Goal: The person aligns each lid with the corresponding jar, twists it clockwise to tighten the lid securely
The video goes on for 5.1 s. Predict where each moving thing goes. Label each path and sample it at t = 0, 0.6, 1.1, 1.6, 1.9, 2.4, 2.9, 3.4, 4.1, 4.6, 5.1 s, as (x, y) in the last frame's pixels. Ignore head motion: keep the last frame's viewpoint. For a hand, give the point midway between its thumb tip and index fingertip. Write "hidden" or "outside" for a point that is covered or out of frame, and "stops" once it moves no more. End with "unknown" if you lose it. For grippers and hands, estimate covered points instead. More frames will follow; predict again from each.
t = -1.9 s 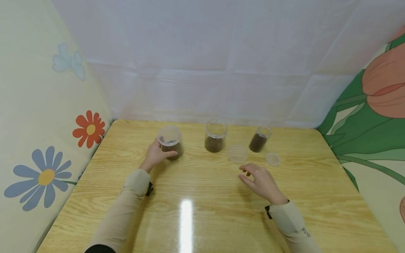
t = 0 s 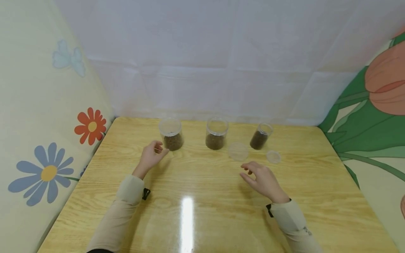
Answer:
wide clear jar of dark grains: (216, 134) (216, 134) (216, 134) (216, 134) (216, 134) (216, 134) (216, 134) (216, 133) (213, 137) (212, 141) (213, 147)
left hand: (166, 148) (179, 160) (190, 155) (199, 145) (204, 139) (211, 134) (214, 130) (217, 130) (214, 134) (213, 138) (214, 145)

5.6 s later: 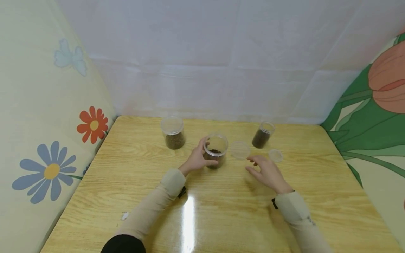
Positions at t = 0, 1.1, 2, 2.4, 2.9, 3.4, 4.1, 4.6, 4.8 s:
wide clear jar of dark grains: (215, 150) (215, 164) (218, 171) stops
left hand: (216, 149) (216, 163) (219, 171) stops
right hand: (249, 165) (249, 155) (242, 152) (240, 152) (236, 151) (235, 150) (237, 150) stops

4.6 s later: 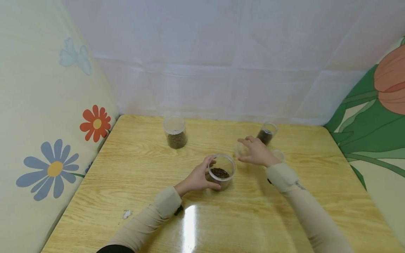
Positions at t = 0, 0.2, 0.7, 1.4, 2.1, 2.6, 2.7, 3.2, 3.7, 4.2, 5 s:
large round translucent lid: (244, 150) (245, 150) (248, 152) (247, 158) (245, 160) (244, 161) (244, 161) (242, 161) (240, 161) (235, 162) (232, 163)
right hand: (241, 149) (242, 150) (244, 151) (242, 158) unknown

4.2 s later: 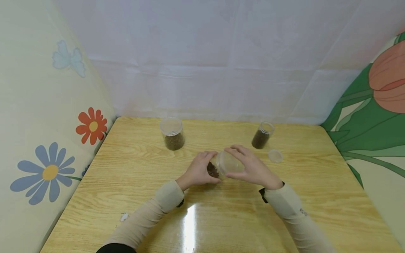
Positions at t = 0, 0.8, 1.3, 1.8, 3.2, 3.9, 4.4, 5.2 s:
right hand: (227, 163) (225, 164) (225, 164) (227, 159) (227, 166) (227, 164) (227, 172) (227, 166)

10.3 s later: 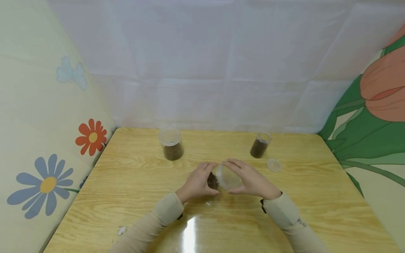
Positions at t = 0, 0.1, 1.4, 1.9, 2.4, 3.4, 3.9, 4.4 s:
wide clear jar of dark grains: (218, 179) (218, 178) (216, 176) (216, 170) (216, 161) (214, 147) (213, 144) (213, 144)
large round translucent lid: (229, 176) (229, 177) (217, 169) (218, 164) (217, 154) (215, 139) (214, 136) (214, 136)
right hand: (227, 179) (228, 179) (250, 179) (250, 181) (248, 183) (248, 186) (249, 187) (251, 187)

